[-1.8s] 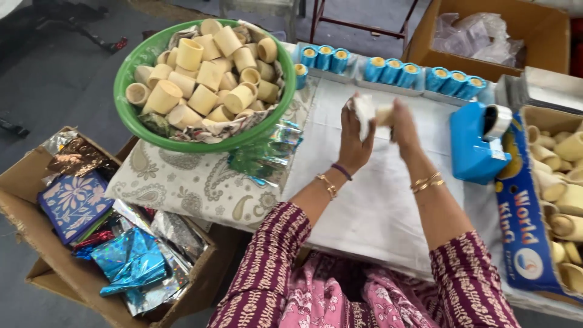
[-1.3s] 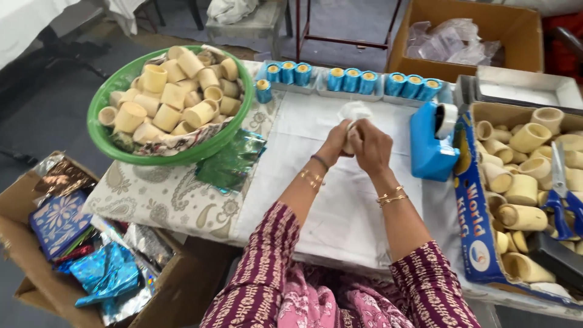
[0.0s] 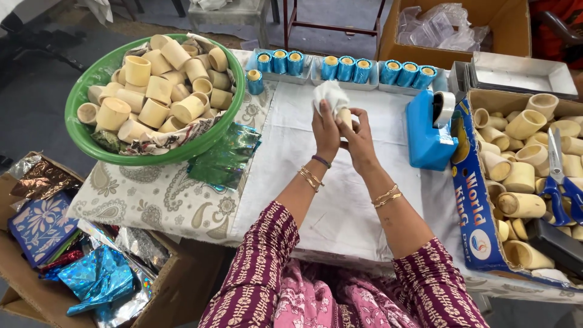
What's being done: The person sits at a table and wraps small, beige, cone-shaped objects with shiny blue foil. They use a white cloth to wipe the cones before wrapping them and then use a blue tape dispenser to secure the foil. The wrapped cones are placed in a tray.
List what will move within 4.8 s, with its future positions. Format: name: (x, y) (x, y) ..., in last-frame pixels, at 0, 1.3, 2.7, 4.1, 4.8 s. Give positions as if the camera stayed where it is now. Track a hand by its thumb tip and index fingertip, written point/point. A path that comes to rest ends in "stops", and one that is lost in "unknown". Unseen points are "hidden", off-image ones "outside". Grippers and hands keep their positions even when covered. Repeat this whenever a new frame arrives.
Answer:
white wiping cloth: (330, 96) (372, 133) (346, 125) hidden (325, 143)
left hand: (322, 102)/(332, 101) (379, 131)/(368, 123) (357, 116)/(350, 124) (361, 121)/(355, 106) (320, 99)/(346, 116)
right hand: (340, 119)/(346, 111) (377, 115)/(375, 123) (364, 114)/(353, 121) (357, 123)/(349, 122) (339, 136)/(342, 131)

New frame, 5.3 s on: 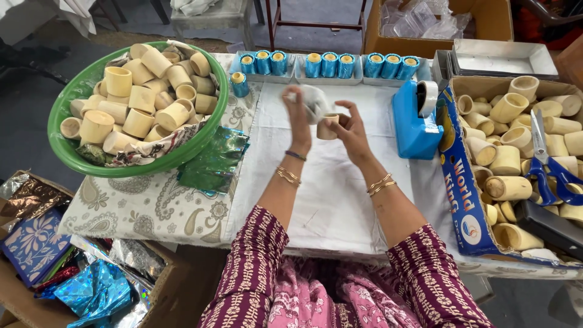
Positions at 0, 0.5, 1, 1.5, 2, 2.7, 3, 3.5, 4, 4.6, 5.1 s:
white wiping cloth: (314, 101) (336, 111) (349, 115) (358, 124) (343, 113) (306, 112) (337, 109) (334, 136) (244, 139) (159, 189) (159, 189)
beige hollow cup: (329, 127) (343, 121) (359, 115) hidden hidden (322, 127) (328, 121) (340, 110) (339, 111) (328, 119) (329, 120)
shiny blue foil sheet: (214, 161) (214, 161) (214, 161) (214, 161) (214, 161) (214, 161) (214, 161) (214, 161) (214, 161) (214, 161) (224, 144)
left hand: (297, 92)/(298, 88) (331, 110)/(329, 98) (341, 110)/(344, 110) (366, 135)/(356, 118) (341, 111)/(336, 111) (286, 98)/(287, 97) (337, 109)/(332, 98) (321, 103)/(337, 123) (239, 148)/(234, 134) (180, 178)/(176, 173) (210, 159)/(206, 161)
right hand: (328, 121)/(335, 104) (340, 117)/(337, 102) (353, 109)/(360, 105) (358, 113)/(353, 125) (349, 110)/(350, 115) (318, 135)/(320, 112) (332, 123)/(329, 120) (336, 123)/(339, 117) (332, 117)/(339, 108) (321, 126)/(327, 116) (321, 128)/(327, 117)

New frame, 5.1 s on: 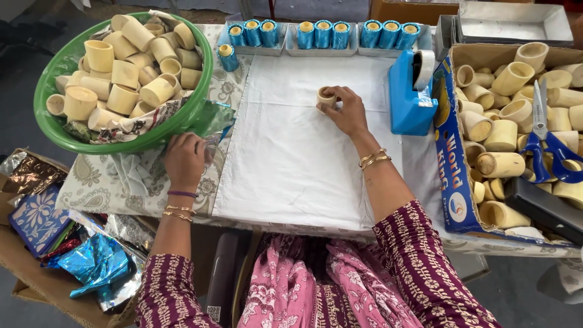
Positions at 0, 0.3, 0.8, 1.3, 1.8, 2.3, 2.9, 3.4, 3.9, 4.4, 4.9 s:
beige hollow cup: (326, 97) (345, 87) (385, 74) (365, 77) (338, 102) (334, 113) (344, 110) (336, 111) stops
shiny blue foil sheet: (212, 125) (235, 113) (344, 113) (336, 97) (329, 125) (344, 106) (342, 117) (336, 117) stops
left hand: (203, 139)/(199, 142) (230, 115)/(228, 112) (326, 111)/(328, 104) (342, 128)/(339, 98) (325, 140)/(330, 117) (325, 126)/(335, 104) (339, 129)/(344, 108) (333, 120)/(328, 116) stops
right hand: (318, 106)/(324, 95) (346, 81)/(351, 71) (392, 67)/(389, 64) (358, 80)/(370, 68) (338, 112)/(341, 96) (328, 157)/(328, 147) (352, 121)/(356, 106) (340, 125)/(341, 109) (342, 112)/(344, 111) (451, 90)/(457, 97) (450, 101)/(460, 87)

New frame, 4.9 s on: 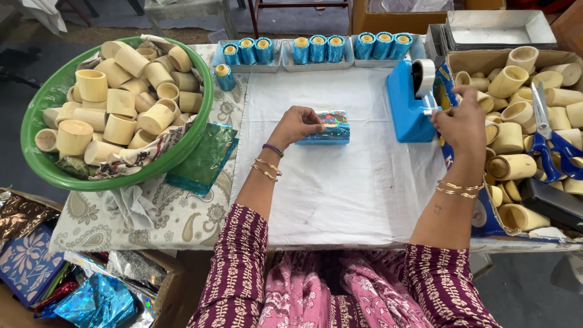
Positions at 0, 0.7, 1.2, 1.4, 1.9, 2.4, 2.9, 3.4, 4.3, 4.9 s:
left hand: (324, 129)/(320, 127) (322, 130)/(318, 126) (323, 130)/(318, 127) (322, 130)/(318, 126) (323, 131)/(318, 127) (312, 122)/(308, 114) (320, 133)/(319, 124) (318, 133)/(318, 127) (318, 138)/(320, 132) (318, 138)/(319, 131)
right hand: (438, 108)/(447, 95) (337, 132)/(338, 128) (331, 128)/(333, 127) (329, 128)/(333, 126) (335, 119)/(339, 114) (326, 142)/(331, 121) (326, 141)/(331, 112) (327, 132)/(328, 127) (437, 99)/(446, 93) (428, 125)/(445, 103)

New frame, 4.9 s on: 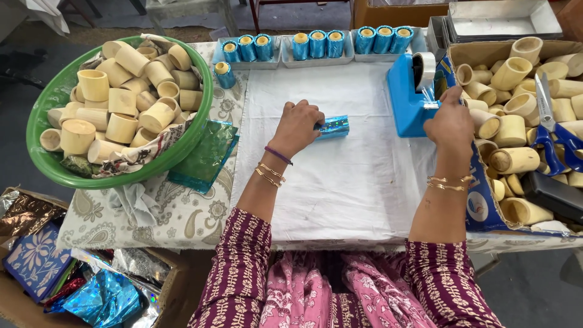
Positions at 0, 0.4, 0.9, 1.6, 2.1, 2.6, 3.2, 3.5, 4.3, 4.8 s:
shiny blue foil sheet: (332, 128) (326, 131) (321, 132) (326, 128) (328, 132) (326, 133) (329, 135) (328, 131) (341, 92) (329, 99)
left hand: (320, 136)/(321, 129) (318, 135)/(319, 126) (318, 134)/(323, 108) (317, 132)/(320, 109) (318, 133)/(318, 111) (317, 132)/(318, 111) (315, 128)/(319, 109) (317, 133)/(320, 109) (302, 91)/(295, 72) (326, 102)/(326, 97)
right hand: (432, 121)/(449, 98) (334, 124)/(345, 109) (326, 122)/(332, 104) (337, 123)/(345, 113) (346, 134)/(346, 129) (326, 125)/(324, 120) (323, 127)/(335, 108) (337, 114)/(338, 105) (330, 116)/(340, 91) (325, 115)/(333, 97)

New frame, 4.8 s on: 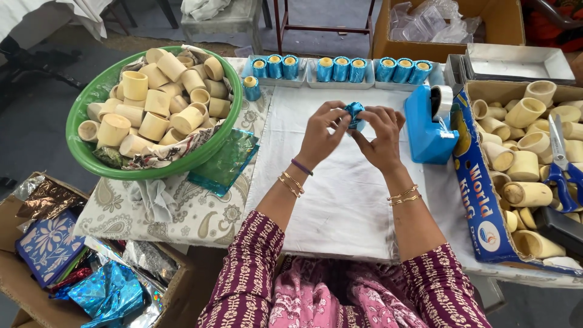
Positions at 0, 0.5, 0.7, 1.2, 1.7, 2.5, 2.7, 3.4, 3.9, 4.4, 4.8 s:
shiny blue foil sheet: (353, 116) (352, 118) (356, 115) (352, 117) (341, 124) (354, 106) (359, 103) (359, 123) (359, 124) (356, 133) (353, 155)
small beige cone piece: hidden hidden hidden hidden hidden hidden hidden hidden hidden (481, 90) (354, 143)
left hand: (350, 119)/(351, 113) (356, 125)/(353, 116) (353, 121)/(350, 109) (351, 117)/(348, 99) (344, 126)/(343, 108) (353, 125)/(348, 91) (355, 123)/(349, 92) (342, 121)/(343, 112) (343, 123)/(343, 115) (343, 127)/(344, 120) (348, 141)/(352, 136)
right hand: (348, 131)/(358, 115) (352, 131)/(358, 107) (353, 128)/(359, 114) (348, 131)/(367, 108) (343, 138)/(348, 123) (359, 123)/(366, 110) (362, 122)/(370, 114) (423, 104)/(427, 91) (496, 130)/(518, 118) (474, 97)/(480, 83) (359, 151)/(355, 141)

